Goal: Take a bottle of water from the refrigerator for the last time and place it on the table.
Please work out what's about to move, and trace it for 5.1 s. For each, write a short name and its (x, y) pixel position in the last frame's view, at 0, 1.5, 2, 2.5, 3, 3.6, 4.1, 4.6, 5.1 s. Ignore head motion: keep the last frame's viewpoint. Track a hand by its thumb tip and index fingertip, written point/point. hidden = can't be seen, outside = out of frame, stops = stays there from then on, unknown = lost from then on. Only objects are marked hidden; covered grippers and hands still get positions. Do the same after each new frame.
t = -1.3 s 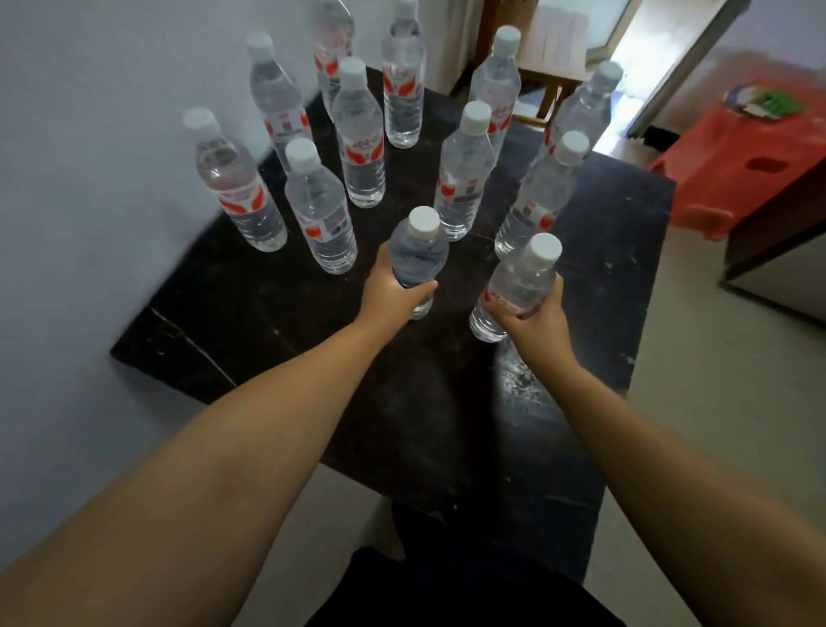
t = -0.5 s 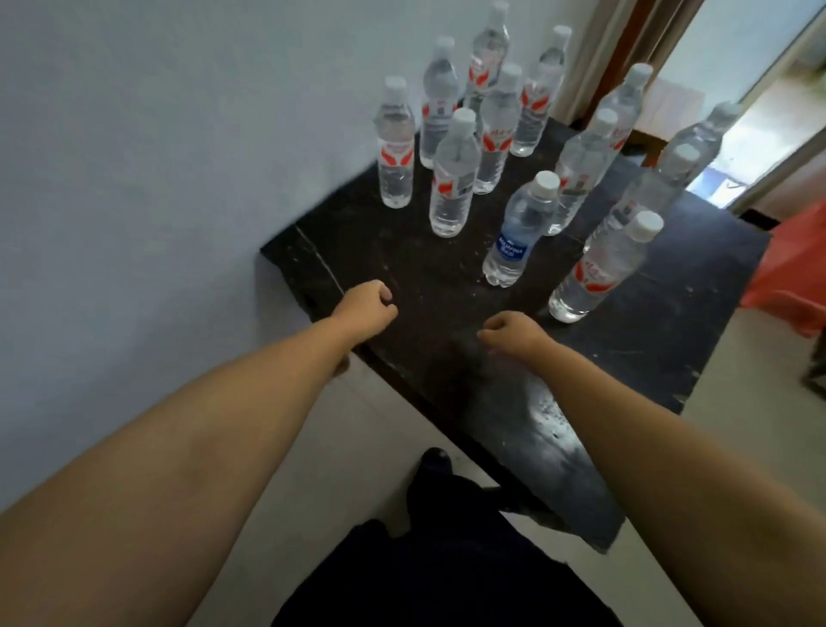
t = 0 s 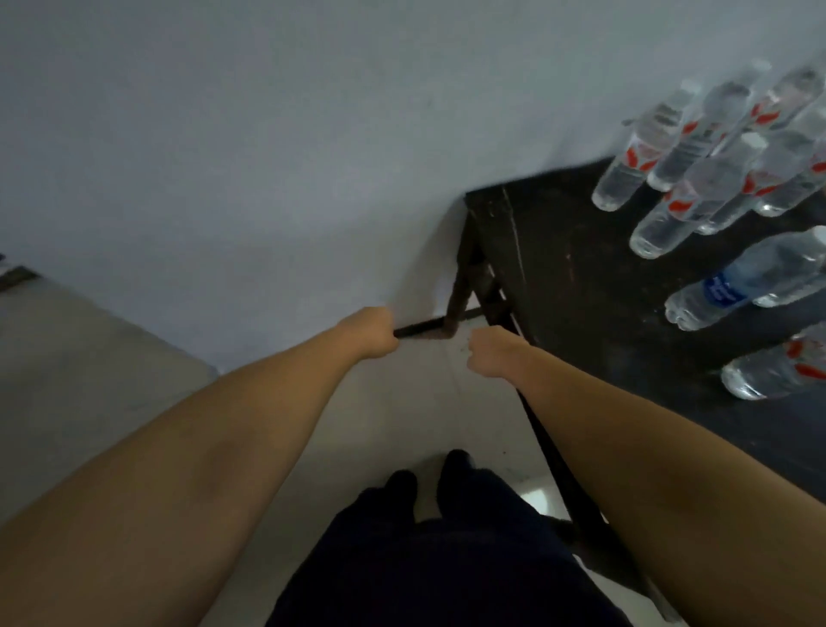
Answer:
left hand: (391, 339)/(384, 336) outside outside unknown
right hand: (474, 356)/(475, 348) outside outside unknown

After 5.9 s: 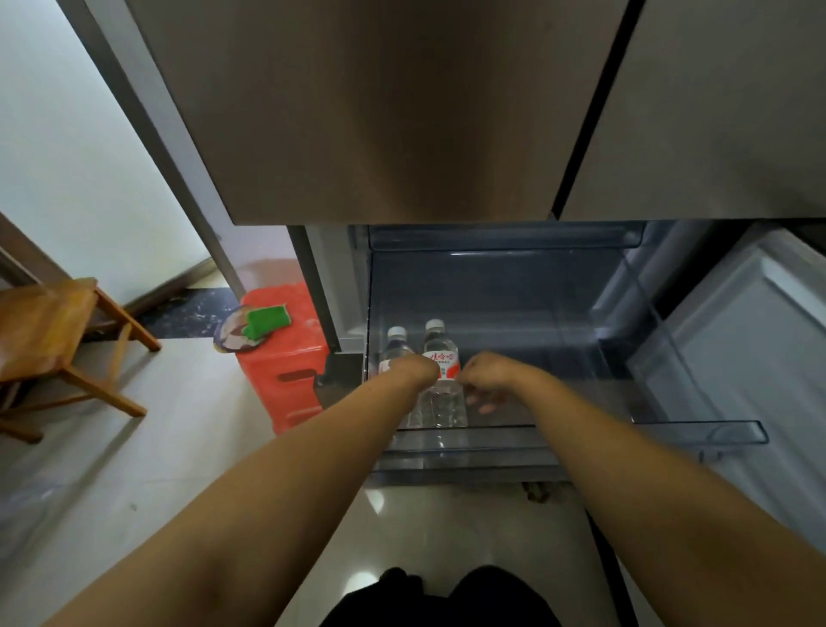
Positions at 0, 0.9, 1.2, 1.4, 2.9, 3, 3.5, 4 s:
red-label water bottle: (398, 372) (428, 375) (478, 332) (502, 328) outside outside outside hidden
red-label water bottle: (443, 375) (473, 374) (525, 353) (546, 342) outside outside hidden hidden
left hand: (427, 372)/(415, 366) (460, 375)/(427, 363) (500, 310)/(497, 326) (523, 294)/(524, 317) outside outside unknown
right hand: (454, 382)/(456, 389) (453, 364)/(463, 370) (515, 306)/(496, 335) (534, 302)/(513, 325) outside outside unknown

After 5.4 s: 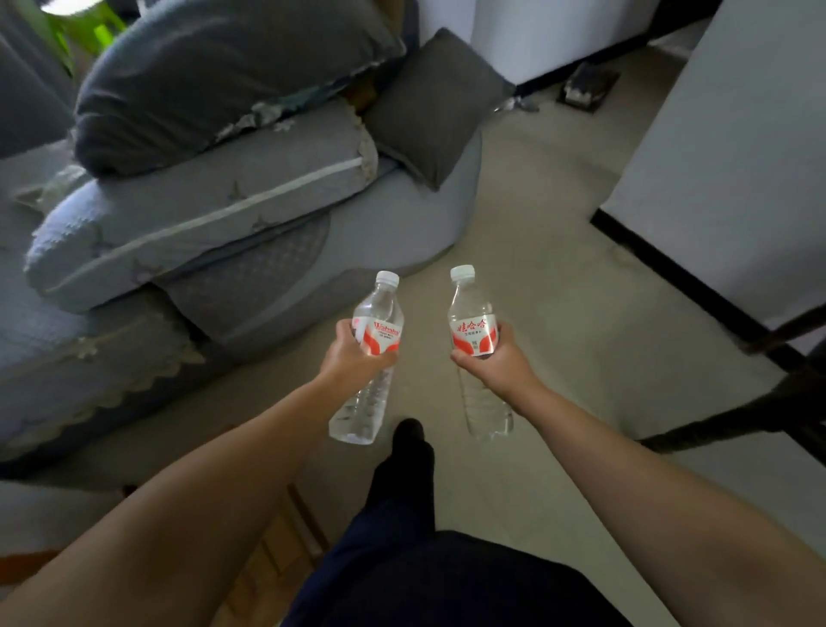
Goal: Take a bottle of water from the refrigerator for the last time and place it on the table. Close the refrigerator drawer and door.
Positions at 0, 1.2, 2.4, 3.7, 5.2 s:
red-label water bottle: (369, 359) (759, 35) outside outside outside
red-label water bottle: (478, 354) (799, 113) outside outside outside
left hand: (397, 351)/(364, 328) (714, 138)/(701, 123) outside outside (793, 95)/(789, 96)
right hand: (452, 354)/(479, 329) (748, 161)/(781, 171) outside outside outside

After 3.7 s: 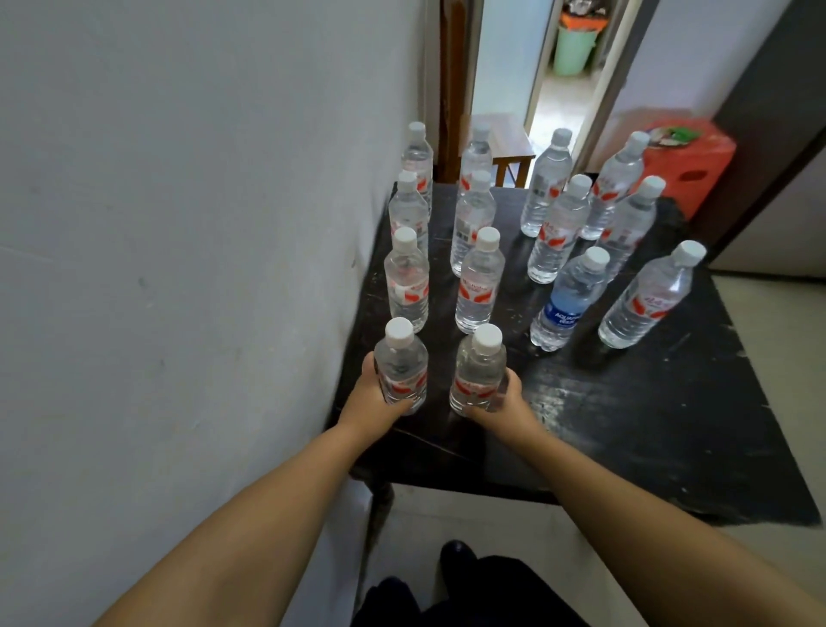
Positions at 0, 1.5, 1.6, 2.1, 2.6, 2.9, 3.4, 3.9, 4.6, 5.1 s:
red-label water bottle: (401, 368) (520, 625) (520, 625) hidden hidden hidden hidden hidden hidden hidden
red-label water bottle: (479, 371) (516, 465) hidden hidden hidden hidden hidden hidden hidden hidden
left hand: (419, 398)/(388, 352) outside outside outside outside outside outside outside outside outside
right hand: (452, 409)/(496, 373) outside outside outside outside outside unknown

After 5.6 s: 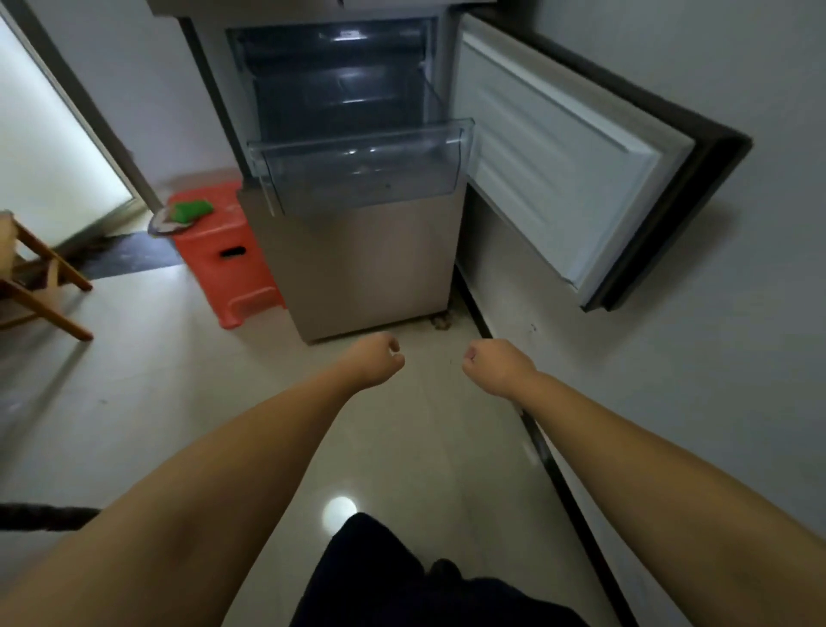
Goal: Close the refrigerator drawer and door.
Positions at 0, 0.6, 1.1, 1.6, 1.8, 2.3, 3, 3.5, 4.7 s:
clear plastic refrigerator drawer: (355, 142) (355, 142) (364, 135) (355, 124) (349, 117) (343, 115) (343, 115) (343, 115) hidden
refrigerator compartment door: (574, 162) (574, 162) (574, 162) (574, 162) (574, 162) (574, 162) (568, 215) (480, 228) (365, 143)
left hand: (400, 354)/(394, 348) (346, 175)/(342, 182) (338, 145)/(352, 139) (319, 121)/(317, 113) (315, 107)/(315, 103) (339, 103)/(343, 90) (576, 51)/(579, 73) (465, 72)/(479, 76) (251, 86)/(246, 28)
right hand: (469, 359)/(473, 369) (403, 181)/(408, 184) (401, 136)/(397, 146) (377, 103)/(374, 113) (369, 92)/(365, 103) (397, 99)/(388, 91) (623, 85)/(619, 93) (466, 98)/(460, 107) (338, 88)/(310, 41)

